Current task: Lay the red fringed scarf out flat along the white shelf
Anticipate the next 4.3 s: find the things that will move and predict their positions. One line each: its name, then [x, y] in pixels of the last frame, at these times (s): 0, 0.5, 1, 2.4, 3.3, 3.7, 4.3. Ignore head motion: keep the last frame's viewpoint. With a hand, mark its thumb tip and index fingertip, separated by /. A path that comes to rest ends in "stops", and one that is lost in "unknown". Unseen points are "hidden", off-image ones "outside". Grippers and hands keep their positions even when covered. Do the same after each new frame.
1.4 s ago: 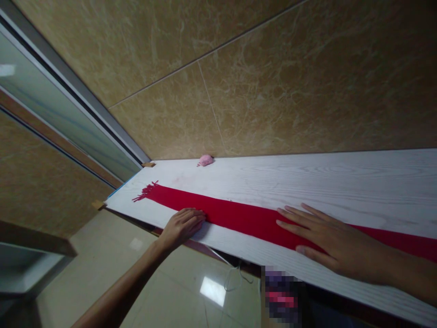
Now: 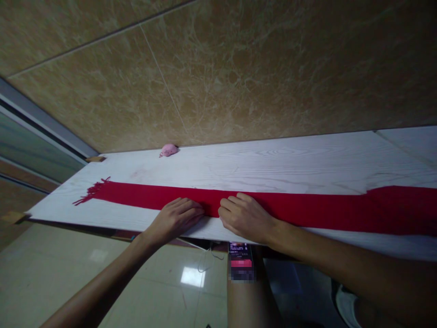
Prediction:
red fringed scarf: [273, 208] [272, 202] [273, 202] [207, 203] [204, 203] [203, 204] [201, 208]
left hand: [201, 217]/[204, 215] [202, 199]/[208, 185] [205, 211]/[211, 188] [146, 172]/[151, 161] [142, 209]/[149, 206] [139, 213]/[145, 208] [135, 207]/[142, 196]
right hand: [221, 215]/[223, 217] [215, 203]/[208, 191] [210, 220]/[209, 193] [215, 213]/[210, 192] [213, 213]/[213, 215] [215, 214]/[215, 222] [213, 220]/[213, 224]

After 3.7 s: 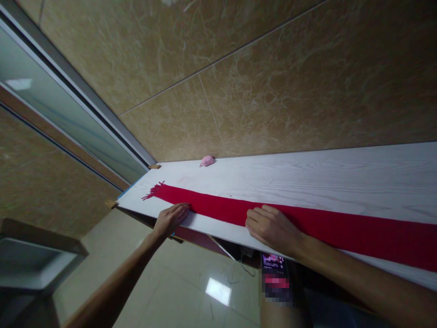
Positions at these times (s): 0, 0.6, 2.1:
left hand: [186, 212]/[190, 208] [183, 207]/[188, 198] [159, 202]/[166, 189]
right hand: [251, 222]/[251, 230] [249, 227]/[249, 231] [249, 224]/[239, 217]

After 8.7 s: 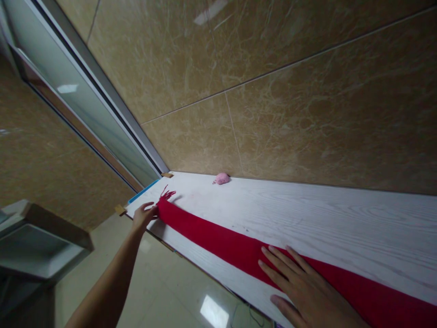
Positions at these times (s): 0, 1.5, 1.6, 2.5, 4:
red fringed scarf: [249, 256] [249, 255] [247, 256] [267, 264] [385, 321]
left hand: [160, 204]/[155, 201] [177, 211]/[180, 203] unknown
right hand: [272, 296]/[257, 265] [272, 295]/[256, 264] [272, 295]/[256, 264] [275, 289]/[266, 248] outside/[382, 306]

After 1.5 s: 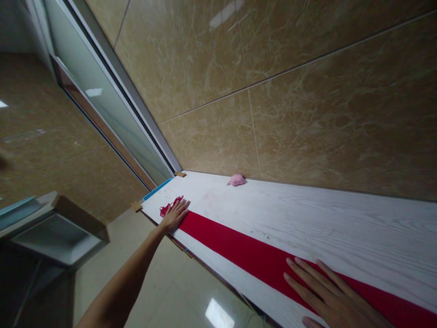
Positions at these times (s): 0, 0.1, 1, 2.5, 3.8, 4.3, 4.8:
red fringed scarf: [270, 265] [269, 266] [293, 278] outside [367, 314] [306, 279] [267, 256]
right hand: [302, 317]/[286, 279] [303, 317]/[285, 278] [309, 311]/[293, 261] outside outside unknown

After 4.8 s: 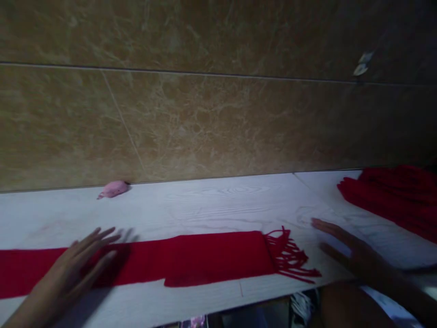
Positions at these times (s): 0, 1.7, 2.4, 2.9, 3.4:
red fringed scarf: [150, 261] [227, 244] [233, 241] [219, 240] [231, 238]
left hand: [107, 255]/[121, 236] [161, 253]/[162, 231] [159, 256]/[164, 232] [122, 262]/[134, 232] [156, 233]/[165, 209]
right hand: [321, 242]/[310, 222] [347, 222]/[331, 203] [325, 222]/[310, 208] [341, 222]/[325, 210] [322, 223]/[305, 205]

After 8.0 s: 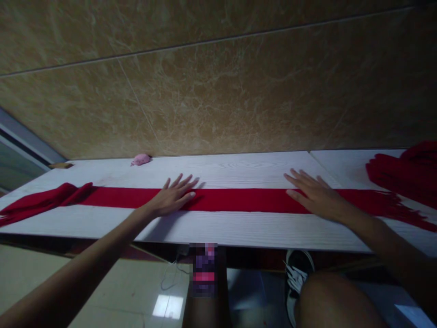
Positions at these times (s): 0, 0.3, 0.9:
red fringed scarf: [218, 200] [222, 200] [176, 202]
left hand: [190, 196]/[194, 182] [204, 203]/[206, 185] [231, 206]/[231, 188]
right hand: [290, 193]/[286, 179] [278, 201]/[275, 184] [250, 211]/[249, 188]

